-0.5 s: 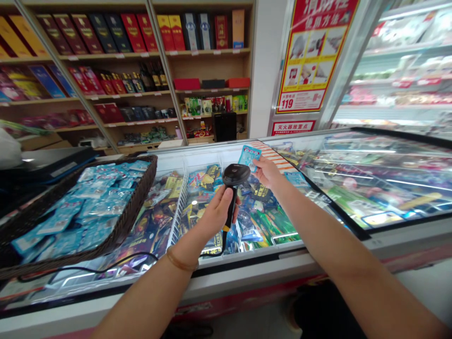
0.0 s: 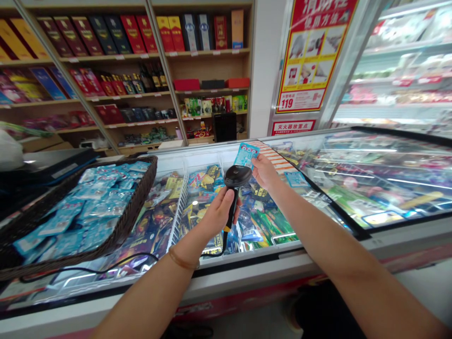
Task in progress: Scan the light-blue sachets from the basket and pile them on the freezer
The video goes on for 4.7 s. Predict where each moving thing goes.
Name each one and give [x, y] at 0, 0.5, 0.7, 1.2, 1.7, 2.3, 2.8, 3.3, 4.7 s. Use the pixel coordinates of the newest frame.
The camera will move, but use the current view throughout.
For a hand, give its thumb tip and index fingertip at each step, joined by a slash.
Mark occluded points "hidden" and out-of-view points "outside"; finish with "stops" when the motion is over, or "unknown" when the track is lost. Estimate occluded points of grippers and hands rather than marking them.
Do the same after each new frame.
black and yellow barcode scanner: [235, 187] [229, 186] [200, 182] [66, 201] [152, 183] [228, 186] [229, 187] [240, 186] [253, 189]
light-blue sachet: [246, 156] [246, 160] [237, 171] [123, 170] hidden hidden hidden hidden hidden
light-blue sachet: [295, 178] [295, 178] [295, 178] [295, 178] [295, 178] [278, 176] [266, 174] hidden [258, 159]
left hand: [235, 189]/[236, 198] [232, 186]/[233, 195] [199, 172]/[205, 184] [37, 185]/[77, 196] [142, 171]/[161, 183] [226, 176]/[231, 190] [228, 178]/[232, 192] [242, 183]/[243, 195] [257, 192]/[252, 199]
right hand: [247, 157]/[251, 156] [246, 162]/[250, 160] [235, 168]/[241, 167] [133, 169]/[132, 162] [205, 166]/[199, 163] [263, 175]/[269, 169] [260, 179]/[273, 171] unknown

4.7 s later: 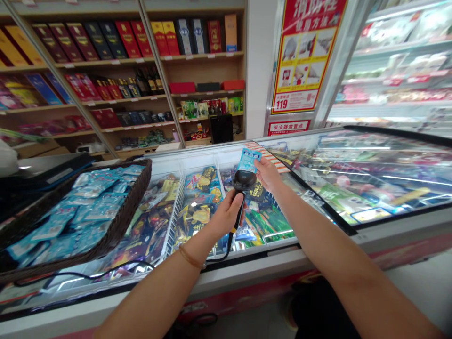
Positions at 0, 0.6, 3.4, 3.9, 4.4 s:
black and yellow barcode scanner: [242, 189] [144, 185] [255, 182] [252, 186] [251, 183]
light-blue sachet: [249, 160] [202, 163] hidden hidden hidden
left hand: [245, 192]/[243, 200] [135, 176]/[154, 188] unknown
right hand: [251, 158]/[249, 159] [221, 159]/[220, 158] [245, 181]/[240, 181] [246, 187]/[243, 194] [243, 188]/[241, 186]

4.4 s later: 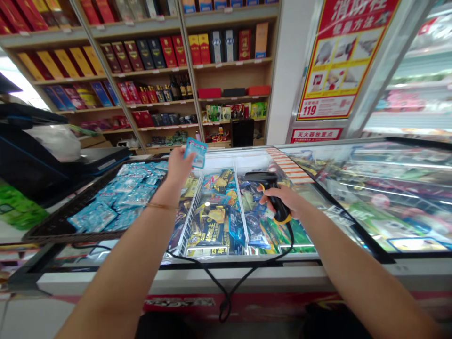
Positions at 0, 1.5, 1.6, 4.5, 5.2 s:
black and yellow barcode scanner: [271, 189] [260, 191] [261, 191] [267, 189] [269, 188]
light-blue sachet: [195, 153] [219, 168] [220, 168] hidden hidden
left hand: [193, 155]/[189, 155] [219, 169]/[216, 171] [219, 169]/[216, 171] unknown
right hand: [263, 193]/[259, 191] [252, 198]/[258, 203] [252, 198]/[258, 203] [257, 189]/[259, 189] [258, 190]/[260, 188]

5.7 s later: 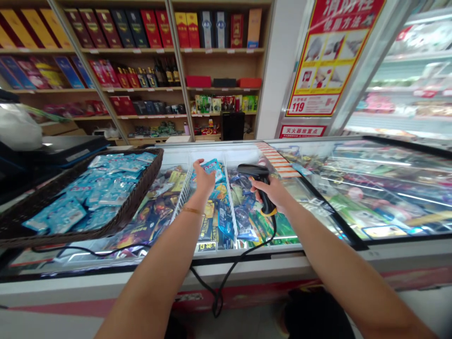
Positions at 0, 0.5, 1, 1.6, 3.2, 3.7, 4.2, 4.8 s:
black and yellow barcode scanner: [261, 182] [258, 184] [255, 184] [264, 182] [254, 176] [256, 184] [257, 184] [253, 187]
light-blue sachet: hidden hidden hidden hidden hidden hidden [199, 164] [216, 164]
left hand: [214, 172]/[203, 162] [215, 172]/[206, 165] [218, 169]/[212, 167] [227, 171]/[220, 172] [150, 156]/[147, 154] [135, 179]/[118, 173] [191, 154]/[193, 155] [217, 164]/[214, 166]
right hand: [250, 182]/[251, 181] [247, 185]/[253, 188] [245, 189]/[252, 193] [255, 182]/[258, 184] [242, 176]/[248, 179] [244, 182]/[250, 185] [245, 185]/[248, 186] [243, 190]/[246, 190]

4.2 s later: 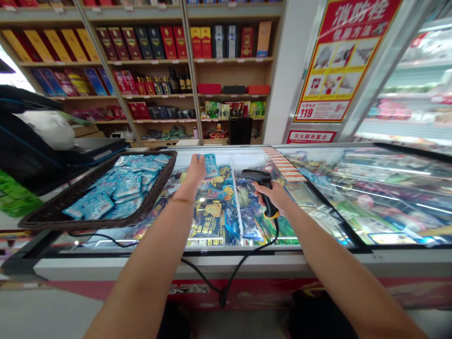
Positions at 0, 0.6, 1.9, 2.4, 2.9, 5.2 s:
black and yellow barcode scanner: [263, 186] [260, 188] [322, 180] [367, 185] [291, 173] [258, 186]
light-blue sachet: [210, 166] [226, 165] [268, 166] hidden hidden [309, 176]
left hand: [203, 156]/[204, 157] [226, 165]/[223, 168] [263, 170]/[262, 167] unknown
right hand: [253, 186]/[255, 187] [250, 190]/[253, 190] [307, 178]/[314, 184] [351, 181]/[358, 187] [279, 172]/[284, 176] [248, 188]/[253, 190]

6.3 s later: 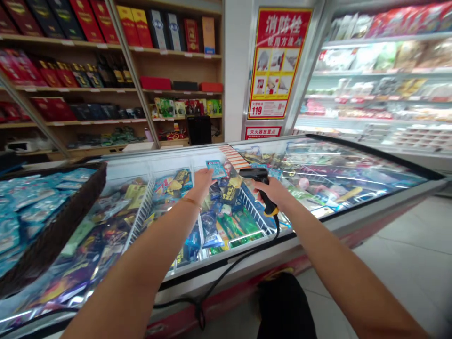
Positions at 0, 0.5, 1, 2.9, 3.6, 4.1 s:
black and yellow barcode scanner: [261, 184] [304, 181] [239, 177] [206, 190] stops
light-blue sachet: [215, 169] [265, 171] [263, 173] stops
left hand: [215, 170]/[211, 170] [264, 170]/[262, 171] [185, 163]/[185, 160] [171, 183]/[163, 184] [177, 179]/[170, 180] [171, 176]/[169, 178]
right hand: [251, 184]/[256, 189] [292, 179]/[295, 182] [228, 178]/[234, 180] [193, 193]/[202, 192] [193, 195]/[199, 193] [194, 195]/[201, 198]

